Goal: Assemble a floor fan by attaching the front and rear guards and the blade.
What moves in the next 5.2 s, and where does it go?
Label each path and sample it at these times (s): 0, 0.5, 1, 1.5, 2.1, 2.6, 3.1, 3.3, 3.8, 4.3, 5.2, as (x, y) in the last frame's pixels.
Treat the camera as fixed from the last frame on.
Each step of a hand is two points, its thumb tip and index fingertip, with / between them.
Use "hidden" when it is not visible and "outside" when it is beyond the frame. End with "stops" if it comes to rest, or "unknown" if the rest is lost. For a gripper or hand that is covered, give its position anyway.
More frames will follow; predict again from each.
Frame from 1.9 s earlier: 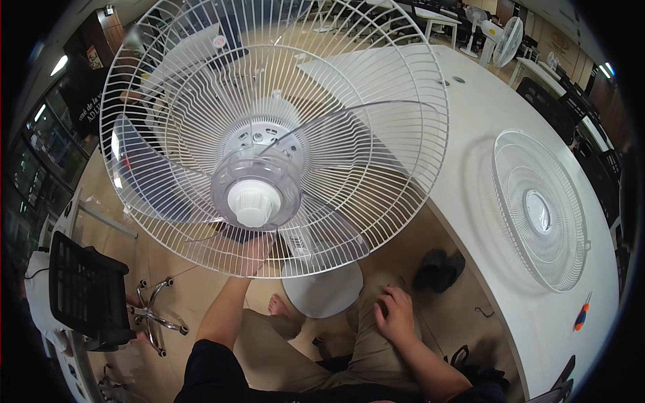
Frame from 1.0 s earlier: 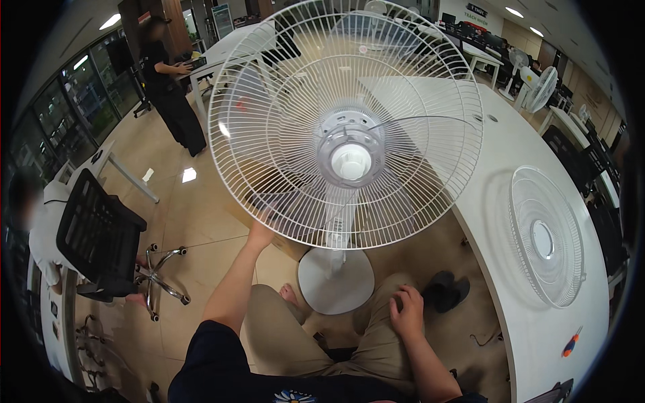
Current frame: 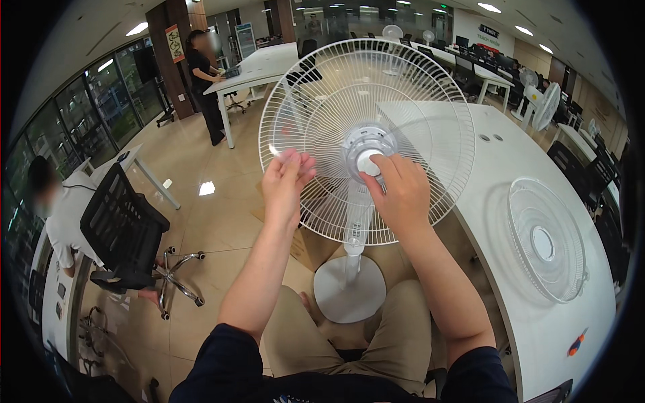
left hand: (295, 156)/(300, 154) (320, 207)/(320, 203) (355, 239)/(352, 222) (336, 191)/(323, 157) (343, 198)/(331, 178) (344, 195)/(338, 179) (353, 211)/(345, 203) (365, 231)/(353, 222) (359, 218)/(350, 217) (342, 195)/(333, 174) (355, 232)/(353, 215)

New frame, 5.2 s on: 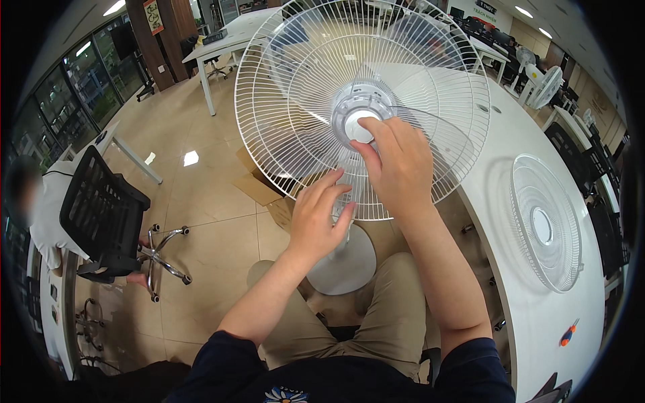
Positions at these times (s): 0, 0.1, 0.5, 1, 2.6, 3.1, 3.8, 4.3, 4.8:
white blade cap knob: (361, 127) (362, 127) (364, 123) (381, 126) (396, 129) stops
clear plastic fan blade: (362, 117) (364, 117) (387, 121) stops
left hand: (346, 206)/(344, 186) (318, 197)/(312, 180) (256, 159)/(246, 148) (288, 186)/(275, 164) (339, 266)/(337, 259) (343, 270)/(341, 265) stops
right hand: (358, 144)/(366, 123) (359, 146)/(368, 125) (362, 144)/(366, 123) (380, 144)/(385, 126) (387, 145)/(400, 120) (385, 145)/(404, 117) (393, 143)/(410, 113) (392, 154)/(415, 139) (395, 152)/(417, 125)

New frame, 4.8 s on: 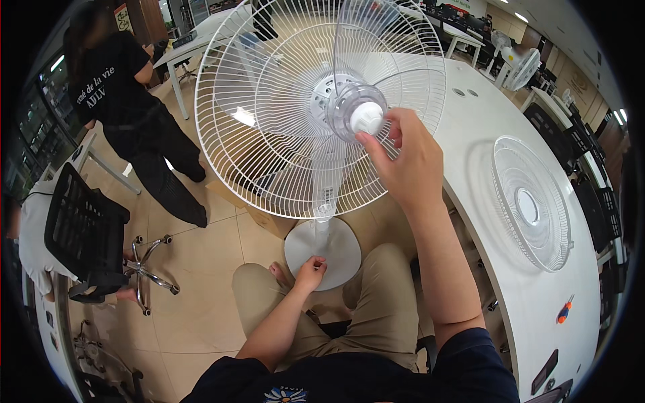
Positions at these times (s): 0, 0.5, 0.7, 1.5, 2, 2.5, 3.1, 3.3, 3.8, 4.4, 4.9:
white blade cap knob: (367, 119) (367, 120) (363, 124) (519, 258) (556, 218) (550, 229) hidden hidden hidden hidden hidden
clear plastic fan blade: (358, 111) (358, 111) (358, 111) (358, 111) (358, 111) (358, 111) (358, 111) (358, 111) (352, 111) (356, 114) (468, 132)
right hand: (366, 142)/(388, 112) (356, 143)/(382, 118) (355, 138)/(378, 108) (511, 256)/(526, 245) (550, 216)/(555, 218) (549, 225)/(553, 223) (472, 198)/(479, 175) (391, 176)/(387, 124) (372, 135)/(349, 83) (368, 142)/(337, 98) (462, 165)/(473, 97)

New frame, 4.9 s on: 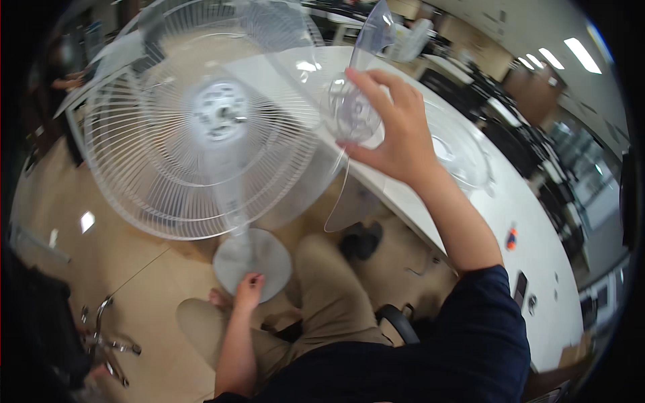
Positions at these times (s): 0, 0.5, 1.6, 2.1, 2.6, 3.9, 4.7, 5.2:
clear plastic fan blade: (354, 109) (462, 131) (444, 144) stops
left hand: (261, 277)/(258, 276) (267, 282)/(264, 279) (275, 282)/(270, 278) (270, 285)/(265, 281) (271, 290)/(265, 286) (186, 259)/(164, 246) (173, 201)/(140, 183) (220, 137)/(220, 99)
right hand: (355, 141)/(351, 74) (460, 145)/(461, 117) (439, 109)/(432, 94) (546, 114)/(486, 115) (509, 281)/(455, 301) (222, 132)/(222, 97) (316, 120)/(317, 105) (311, 127)/(303, 124)

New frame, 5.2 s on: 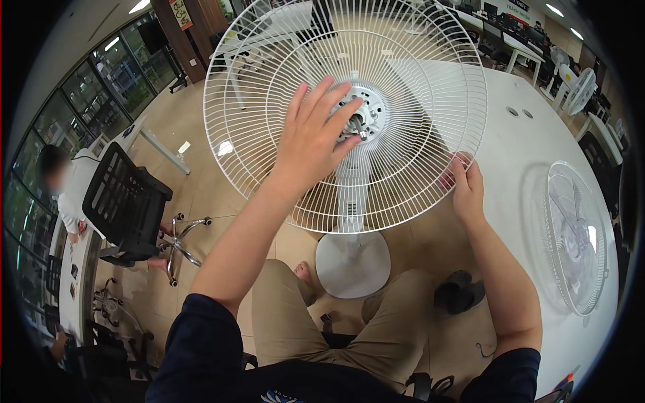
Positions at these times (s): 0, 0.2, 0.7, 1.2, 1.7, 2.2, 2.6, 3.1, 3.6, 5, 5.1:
left hand: (354, 140)/(360, 101) (352, 137)/(359, 102) (360, 136)/(353, 104) (363, 129)/(340, 102) (349, 137)/(349, 102) (371, 125)/(337, 111) (354, 140)/(352, 108) (369, 127)/(342, 103) (363, 138)/(341, 113) (368, 134)/(351, 99) (373, 131)/(348, 97)

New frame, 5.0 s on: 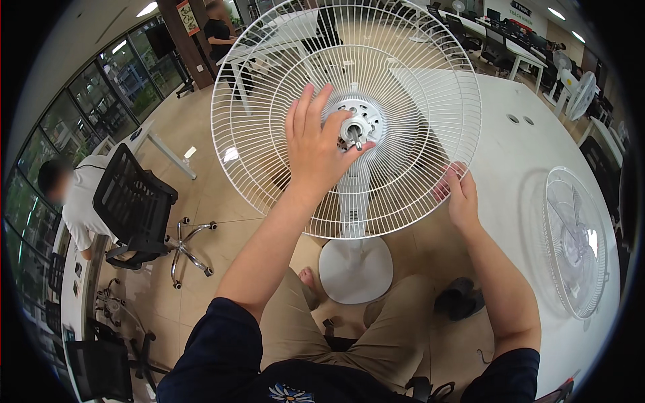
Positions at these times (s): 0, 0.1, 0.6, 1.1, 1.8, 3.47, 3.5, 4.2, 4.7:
white guard lock nut: (355, 130) (355, 130) (352, 130) (355, 132) (357, 132) (356, 141) (356, 141) (345, 254) (563, 244)
left hand: (368, 144)/(351, 111) (372, 141)/(348, 110) (355, 157)/(336, 137) (365, 143)/(348, 113) (368, 149)/(357, 113) (366, 155)/(348, 123) (366, 155)/(349, 123) (359, 268)/(336, 232) (377, 310)/(377, 268)
right hand: (451, 169)/(443, 167) (452, 169)/(444, 168) (450, 169)/(442, 166) (451, 169)/(443, 167) (451, 169)/(443, 168) (447, 168)/(440, 167) (447, 168)/(439, 167) (424, 217)/(435, 197) (556, 258)/(559, 243)

